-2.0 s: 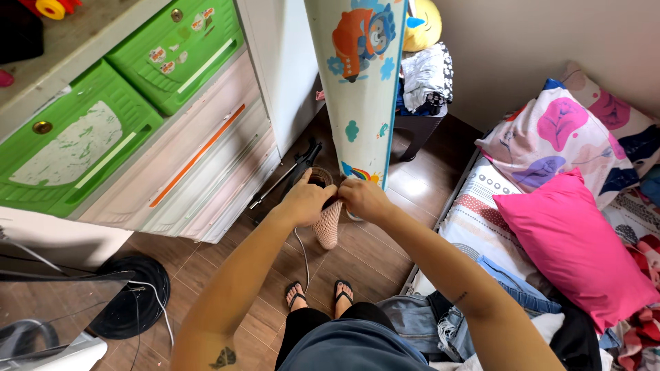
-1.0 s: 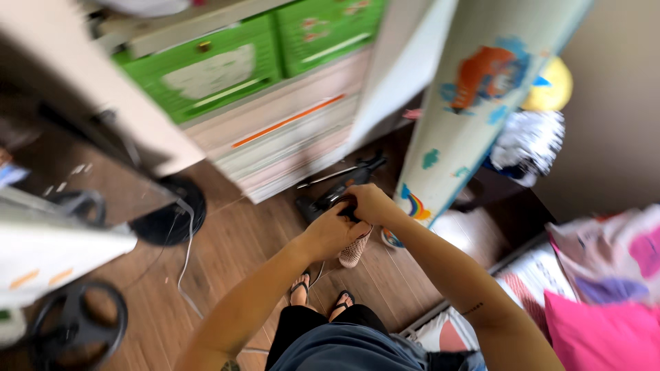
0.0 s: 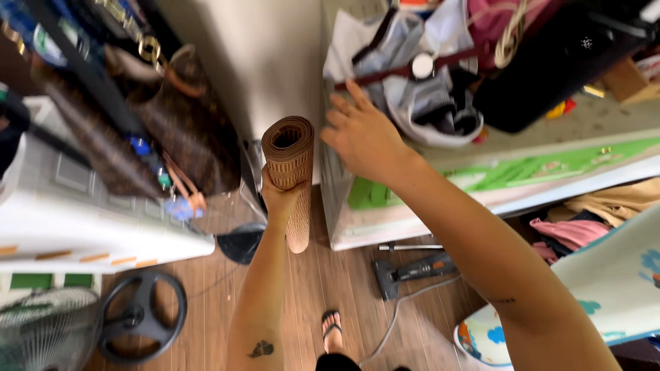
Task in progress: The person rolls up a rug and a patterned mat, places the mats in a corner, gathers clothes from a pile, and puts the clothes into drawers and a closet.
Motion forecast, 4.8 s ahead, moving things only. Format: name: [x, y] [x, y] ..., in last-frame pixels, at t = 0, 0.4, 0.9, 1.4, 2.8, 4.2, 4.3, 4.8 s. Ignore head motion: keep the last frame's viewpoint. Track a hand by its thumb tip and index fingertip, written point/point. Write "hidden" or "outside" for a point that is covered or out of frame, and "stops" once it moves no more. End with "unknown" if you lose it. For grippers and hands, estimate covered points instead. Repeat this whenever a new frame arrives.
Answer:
rolled brown woven rug: [292, 180] [305, 155] [304, 140] [307, 167] stops
rolled play mat with blue trim: [588, 289] [588, 289] [588, 289] [588, 289] [649, 260] outside outside outside
left hand: [307, 180]/[277, 160] [312, 141]/[289, 126] [321, 146]/[301, 133] [491, 185]/[494, 166] outside outside outside outside
right hand: [345, 145]/[332, 137] [336, 170]/[325, 153] [331, 151]/[316, 142] [494, 216]/[481, 201] outside outside outside outside

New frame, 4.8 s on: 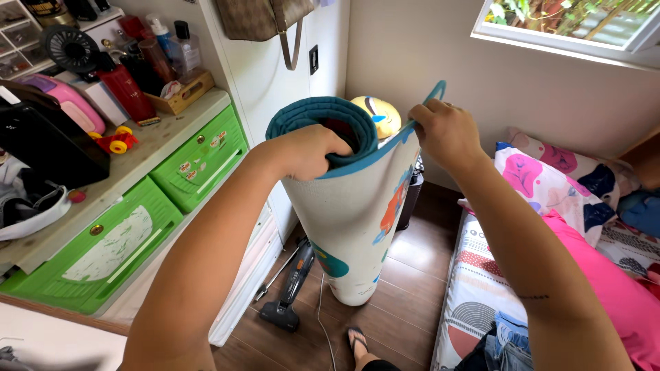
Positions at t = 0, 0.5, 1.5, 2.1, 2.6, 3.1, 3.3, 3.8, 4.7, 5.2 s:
rolled brown woven rug: [102, 308] [102, 308] [102, 308] [102, 308] [102, 308] [102, 308] [102, 308] [102, 308] [102, 308] [40, 280]
rolled play mat with blue trim: [345, 211] [356, 235] [392, 221] [275, 316] outside outside outside outside outside outside
left hand: [317, 166]/[351, 164] [355, 196]/[371, 197] [355, 223]/[305, 175] [237, 315]/[204, 281] outside outside outside outside outside outside
right hand: [417, 124]/[415, 118] [394, 190]/[378, 126] [406, 186]/[405, 145] [290, 255]/[232, 191] [139, 336]/[62, 324] outside outside outside [3, 345]/outside [45, 299]/[26, 282]

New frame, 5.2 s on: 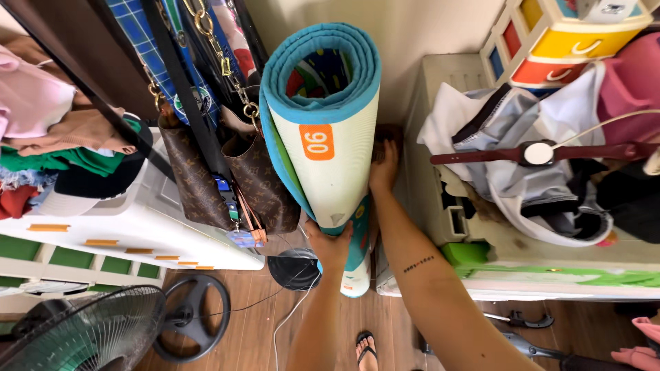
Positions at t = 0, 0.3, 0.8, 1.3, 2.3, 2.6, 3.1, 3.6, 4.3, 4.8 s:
rolled brown woven rug: [388, 144] [390, 183] [385, 201] [383, 206] [364, 285] [367, 311] [364, 278] [370, 270] [386, 222] [363, 235]
rolled play mat with blue trim: [330, 160] [330, 160] [328, 171] [323, 175] [359, 244] [374, 182] [384, 108] [380, 106] [349, 94] [349, 94]
left hand: [351, 223]/[322, 221] [350, 228]/[321, 222] [348, 231]/[322, 230] [347, 234]/[323, 231] [346, 222]/[318, 213] [366, 190]/[340, 178] [371, 157]/[355, 134] [357, 170]/[348, 150] [389, 219]/[377, 195] [377, 181]/[369, 155]
right hand: [380, 162]/[386, 140] [382, 154]/[390, 143] [384, 147]/[391, 150] [366, 164]/[395, 137] [373, 298]/[362, 283] [381, 319]/[366, 303] [378, 291]/[361, 270] [372, 247]/[362, 231] [348, 202]/[350, 184] [583, 238]/[579, 223]

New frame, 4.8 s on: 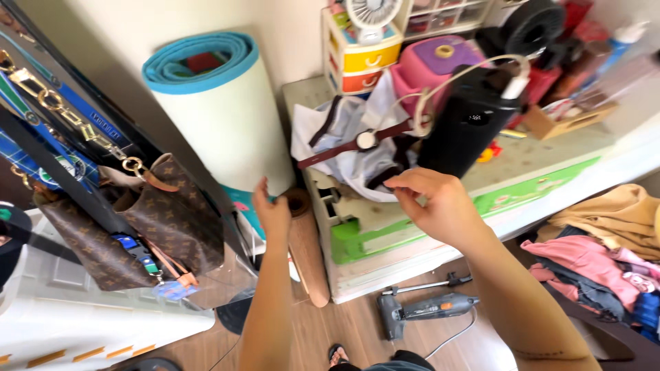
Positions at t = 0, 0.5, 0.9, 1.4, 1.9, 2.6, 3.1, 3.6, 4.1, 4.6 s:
black power bank: [466, 124] [466, 124] [469, 126] [268, 47] [290, 48] [287, 46] [288, 51] stops
smartwatch with maroon strap: [365, 140] [365, 140] [357, 120] [216, 85] [256, 90] [287, 94] [278, 97] [263, 94] [275, 97] [306, 118]
coiled white charging cable: [423, 111] [423, 111] [408, 102] [194, 32] [258, 27] [284, 51] [283, 69] [263, 59] [294, 73] [357, 123]
gray and white garment with black band: [356, 144] [356, 144] [356, 144] [356, 144] [356, 144] [356, 144] [356, 144] [356, 144] [425, 42] [559, 231]
left hand: [278, 197]/[263, 178] [378, 155]/[372, 126] [357, 131]/[352, 116] [231, 78]/[219, 62] [269, 89]/[260, 73] [296, 98]/[292, 84] [290, 100]/[280, 88] [262, 70]/[263, 59] [288, 91]/[274, 78] [316, 119]/[303, 115]
right hand: [398, 192]/[390, 182] [479, 126]/[547, 42] [451, 135]/[485, 63] [273, 73]/outside [293, 33]/outside outside [275, 8]/outside [336, 160]/[344, 125] outside [577, 144]/[568, 134]

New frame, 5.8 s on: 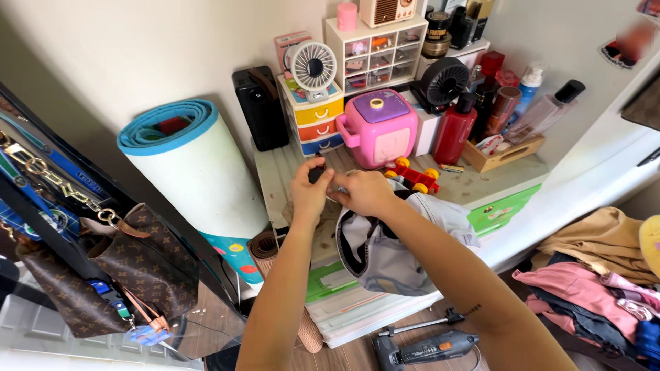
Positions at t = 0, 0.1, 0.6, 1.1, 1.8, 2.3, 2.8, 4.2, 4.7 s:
smartwatch with maroon strap: [317, 173] [309, 167] [290, 167] [297, 173] stops
coiled white charging cable: [334, 196] [327, 191] [340, 174] stops
gray and white garment with black band: [397, 247] [393, 244] [402, 242] [477, 242] [456, 243] [454, 240] [452, 238] [457, 237] [445, 197]
red toy car with yellow wheels: [415, 176] [415, 176] [415, 176] [415, 176] [415, 176] [415, 176] [419, 183] [401, 90] [401, 90]
small red and yellow toy fruit: hidden hidden hidden [368, 217] [317, 159] stops
small gold tube: [452, 168] [452, 168] [452, 168] [452, 168] [450, 170] [380, 167] [309, 163] stops
left hand: [330, 170]/[323, 160] [322, 165]/[315, 158] [301, 167]/[285, 154] [374, 228]/[375, 213] [438, 173]/[445, 165] [425, 164]/[428, 160] [391, 190]/[413, 169] [467, 199]/[453, 172] [421, 190]/[421, 159]
right hand: [333, 197]/[336, 182] [337, 194]/[334, 185] [379, 176]/[375, 164] [479, 169]/[480, 163] [470, 181]/[468, 174] [467, 182]/[465, 177] [465, 181]/[463, 178] [460, 172]/[459, 170] [457, 226]/[467, 148]

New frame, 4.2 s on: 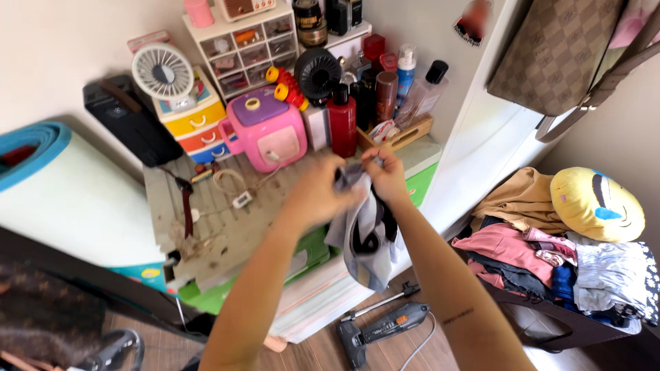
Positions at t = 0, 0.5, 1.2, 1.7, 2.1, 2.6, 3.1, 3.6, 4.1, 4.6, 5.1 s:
gray and white garment with black band: [366, 229] [343, 195] [355, 274] [344, 340] [362, 370] [409, 335] [388, 224] [321, 169] [321, 169] hidden hidden
left hand: [360, 193]/[345, 166] [321, 188]/[314, 157] [325, 200]/[333, 193] [289, 265]/[304, 245] [362, 370]/[334, 288] [370, 316]/[376, 289] [333, 259]/[345, 232] [250, 186]/[191, 167] [454, 251]/[467, 245] [511, 275]/[521, 274] [564, 243]/[544, 229]
right hand: [365, 161]/[363, 159] [346, 226]/[344, 144] [382, 238]/[371, 162] [414, 253]/[407, 242] [385, 302]/[373, 289] [477, 309]/[485, 286] [419, 215]/[400, 200] [412, 207]/[400, 185] [488, 294]/[485, 282] [571, 362]/[570, 350] [621, 334]/[622, 317]

